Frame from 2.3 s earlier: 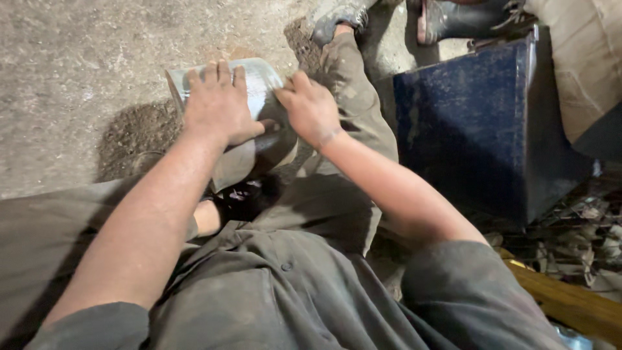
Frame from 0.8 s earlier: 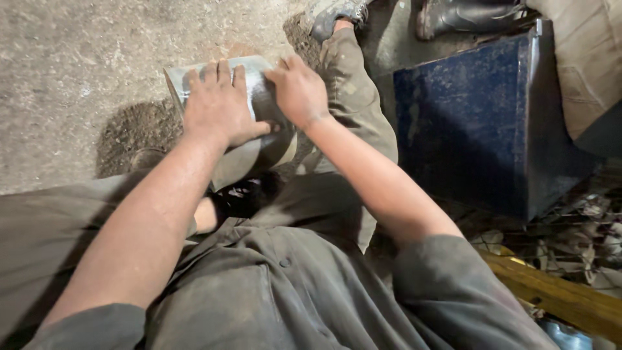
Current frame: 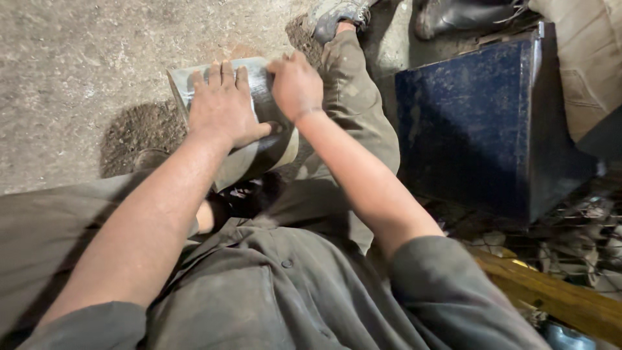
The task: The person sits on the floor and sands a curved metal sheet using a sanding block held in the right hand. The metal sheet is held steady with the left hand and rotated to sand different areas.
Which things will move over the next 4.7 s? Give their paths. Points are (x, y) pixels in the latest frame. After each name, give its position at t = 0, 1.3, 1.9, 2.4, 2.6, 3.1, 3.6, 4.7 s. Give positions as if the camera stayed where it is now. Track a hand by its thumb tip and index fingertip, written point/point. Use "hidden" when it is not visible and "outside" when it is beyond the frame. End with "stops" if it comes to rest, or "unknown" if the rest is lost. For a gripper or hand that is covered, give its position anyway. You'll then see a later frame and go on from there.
curved silver metal cylinder: (238, 120) (239, 123) (243, 120) (240, 120) (246, 122) (219, 117) (230, 115) (217, 112)
brown sandpaper pad: hidden hidden hidden hidden (303, 72) (312, 81) (300, 87) (246, 108)
left hand: (275, 132)/(238, 66) (274, 135)/(237, 65) (272, 137)/(241, 66) (275, 139)/(240, 68) (276, 136)/(238, 66) (281, 181)/(283, 157) (269, 110)/(228, 57) (186, 70)/(169, 65)
right hand: (278, 73)/(269, 71) (279, 83)/(269, 79) (283, 81)/(272, 76) (285, 83)/(276, 80) (310, 70)/(305, 63) (318, 81)/(328, 67) (306, 88)/(307, 75) (238, 134)/(232, 113)

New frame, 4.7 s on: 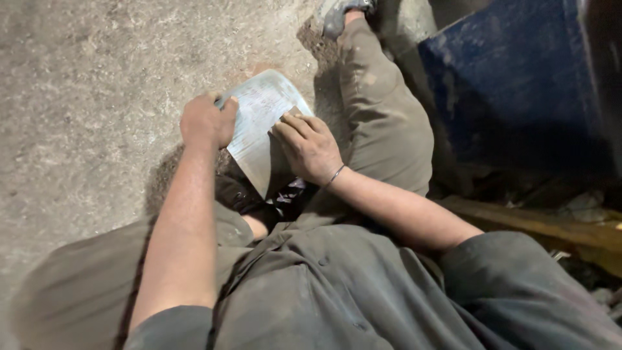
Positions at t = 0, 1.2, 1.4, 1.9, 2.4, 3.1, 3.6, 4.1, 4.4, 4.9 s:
brown sandpaper pad: (287, 122) (288, 114) (269, 146) (263, 130) (267, 111) stops
left hand: (234, 100)/(220, 99) (235, 98)/(218, 111) (233, 97)/(218, 116) (233, 100)/(221, 116) (226, 104)/(221, 110) (222, 103)/(215, 119) (226, 104)/(216, 119) (225, 103)/(214, 116) (223, 101)/(213, 118) (215, 97)/(204, 115)
right hand: (284, 145)/(276, 129) (277, 143)/(272, 110) (260, 181)/(257, 140) (250, 183)/(256, 127) (243, 157)/(263, 101) (242, 174)/(256, 114) (246, 146)/(267, 93) (250, 152)/(269, 98) (251, 150)/(270, 97) (246, 147)/(267, 92)

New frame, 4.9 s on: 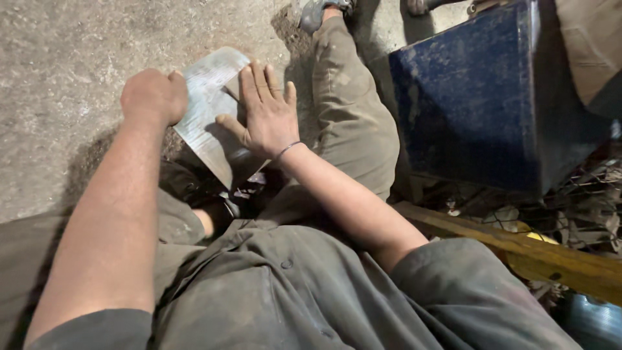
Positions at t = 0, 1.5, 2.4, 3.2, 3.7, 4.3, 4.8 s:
curved silver metal cylinder: (227, 116) (236, 109) (236, 123) (236, 122) stops
brown sandpaper pad: (240, 87) (224, 149) (273, 134) (224, 108) (223, 119) hidden hidden
left hand: (179, 70)/(163, 89) (173, 70)/(166, 84) (199, 66)/(199, 86) (205, 70)/(211, 88) (187, 59)/(192, 74) stops
right hand: (214, 129)/(243, 72) (217, 179)/(237, 117) (264, 147)/(279, 115) (222, 128)/(218, 96) (219, 144)/(210, 110) (213, 119)/(204, 86) (211, 107)/(205, 82)

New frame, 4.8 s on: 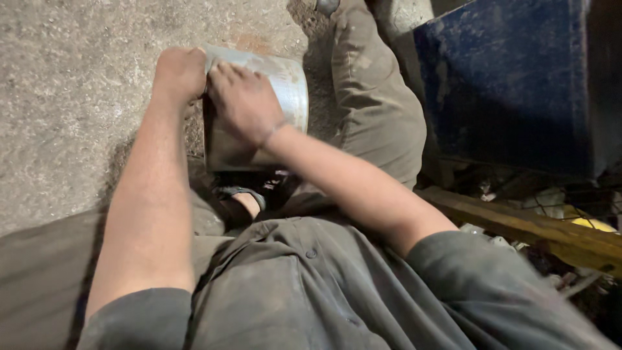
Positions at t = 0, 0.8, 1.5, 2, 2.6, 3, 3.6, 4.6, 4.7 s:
brown sandpaper pad: hidden (233, 98) hidden hidden (267, 107) (262, 88) (259, 115) (274, 101) (277, 75)
left hand: (200, 54)/(204, 67) (200, 54)/(203, 66) (200, 55)/(199, 68) (203, 59)/(200, 73) (206, 59)/(198, 73) (206, 62)/(202, 76) (206, 64)/(201, 78) stops
right hand: (227, 101)/(219, 76) (237, 128)/(224, 97) (245, 104)/(240, 73) (250, 104)/(248, 79) (263, 130)/(257, 101) (255, 107)/(251, 79) (259, 137)/(250, 111) (273, 122)/(266, 97) (271, 95)/(268, 74)

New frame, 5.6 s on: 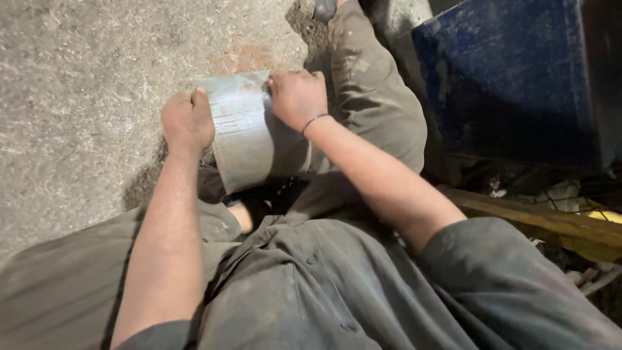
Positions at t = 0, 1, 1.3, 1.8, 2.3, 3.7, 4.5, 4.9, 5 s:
brown sandpaper pad: (277, 86) (263, 96) (248, 104) (222, 118) (223, 138) (231, 136) (224, 111) (220, 105) (231, 126)
right hand: (267, 93)/(268, 93) (247, 121)/(253, 98) (241, 120)/(244, 87) (213, 170)/(213, 118) (213, 191)/(212, 129) (222, 193)/(216, 132) (212, 168)/(213, 112) (212, 160)/(211, 105) (223, 181)/(216, 124)

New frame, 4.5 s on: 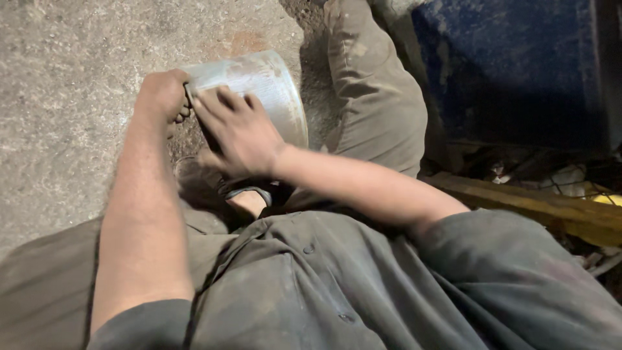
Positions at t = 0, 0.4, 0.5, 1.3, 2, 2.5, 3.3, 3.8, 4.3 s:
brown sandpaper pad: (212, 101) (208, 95) (220, 116) (213, 83) (226, 125) (235, 125) (266, 98) (283, 83) (316, 79)
left hand: (185, 77)/(194, 95) (185, 78)/(194, 95) (183, 78)/(193, 94) (180, 81)/(182, 88) (179, 79)/(186, 91) (180, 82)/(182, 94) (179, 78)/(183, 91) (213, 83)/(176, 69) (302, 148)/(298, 111)
right hand: (201, 160)/(200, 102) (201, 152)/(199, 95) (213, 173)/(204, 115) (199, 147)/(203, 82) (225, 198)/(215, 130) (230, 186)/(228, 120) (202, 153)/(216, 88) (278, 93)/(279, 66) (315, 75)/(308, 68)

